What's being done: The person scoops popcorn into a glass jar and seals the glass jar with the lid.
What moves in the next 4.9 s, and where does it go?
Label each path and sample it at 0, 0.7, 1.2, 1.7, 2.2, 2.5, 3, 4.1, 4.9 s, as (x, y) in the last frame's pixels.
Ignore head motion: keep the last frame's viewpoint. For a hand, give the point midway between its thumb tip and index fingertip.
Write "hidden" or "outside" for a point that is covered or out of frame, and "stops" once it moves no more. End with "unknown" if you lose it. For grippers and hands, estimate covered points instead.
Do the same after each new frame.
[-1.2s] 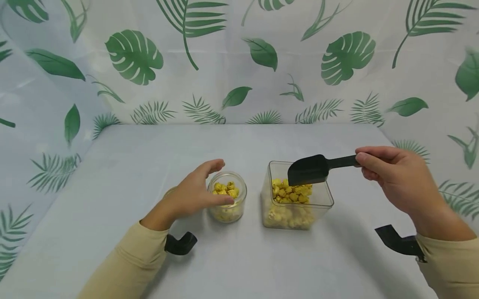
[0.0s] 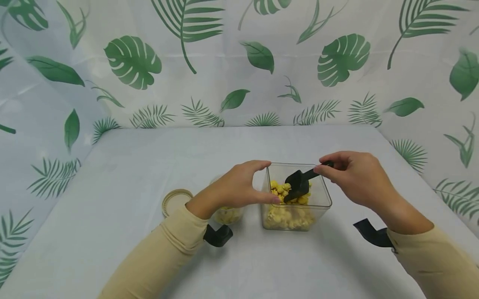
black plastic scoop: (301, 181) (293, 185) (292, 184) (293, 184) (298, 180) (300, 178) (306, 176) (293, 159) (268, 165)
glass jar: (228, 213) (228, 213) (228, 213) (228, 213) (228, 213) (228, 213) (228, 213) (228, 213) (227, 200)
scoopful of yellow popcorn: hidden (283, 195) (283, 194) (283, 194) (285, 188) (285, 185) (288, 181) (275, 164) (251, 172)
right hand: (326, 167) (318, 173) (319, 172) (322, 171) (331, 170) (334, 170) (339, 170) (334, 154) (307, 154)

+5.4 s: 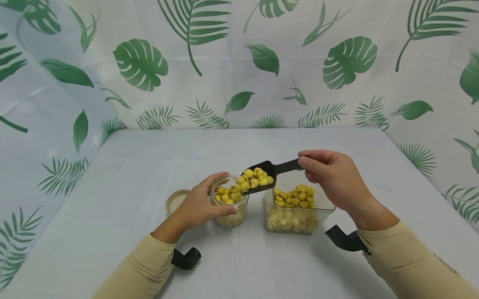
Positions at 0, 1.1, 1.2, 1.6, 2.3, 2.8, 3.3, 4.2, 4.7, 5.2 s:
black plastic scoop: (267, 172) (268, 173) (271, 172) (291, 172) (302, 183) (298, 193) stops
glass jar: (229, 201) (229, 200) (229, 200) (229, 200) (229, 200) (229, 200) (229, 200) (229, 200) (226, 198) (221, 193)
left hand: (241, 191) (241, 190) (241, 190) (241, 191) (241, 190) (241, 190) (220, 184) (194, 201) (192, 203) (196, 191)
right hand: (306, 159) (309, 159) (312, 159) (336, 163) (346, 176) (335, 179) (328, 171) (240, 189) (237, 189) (233, 185)

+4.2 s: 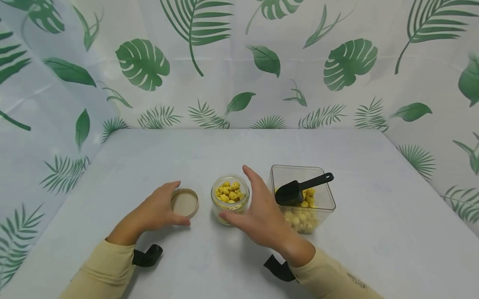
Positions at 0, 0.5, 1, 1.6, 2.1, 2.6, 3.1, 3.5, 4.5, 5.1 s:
glass jar: (230, 199) (227, 197) (222, 192) (223, 191) (224, 194) (225, 196) (222, 196) stops
round beige jar lid: (184, 203) (184, 203) (188, 192) (202, 174) (223, 175) (226, 176) (224, 177) (224, 179) (216, 180) (215, 178)
left hand: (195, 200) (193, 202) (197, 190) (215, 169) (236, 171) (240, 175) (231, 172) (227, 174) (228, 186) (228, 187)
right hand: (241, 188) (238, 188) (233, 184) (233, 183) (233, 184) (231, 184) (230, 184) (231, 182) (231, 177) (229, 176)

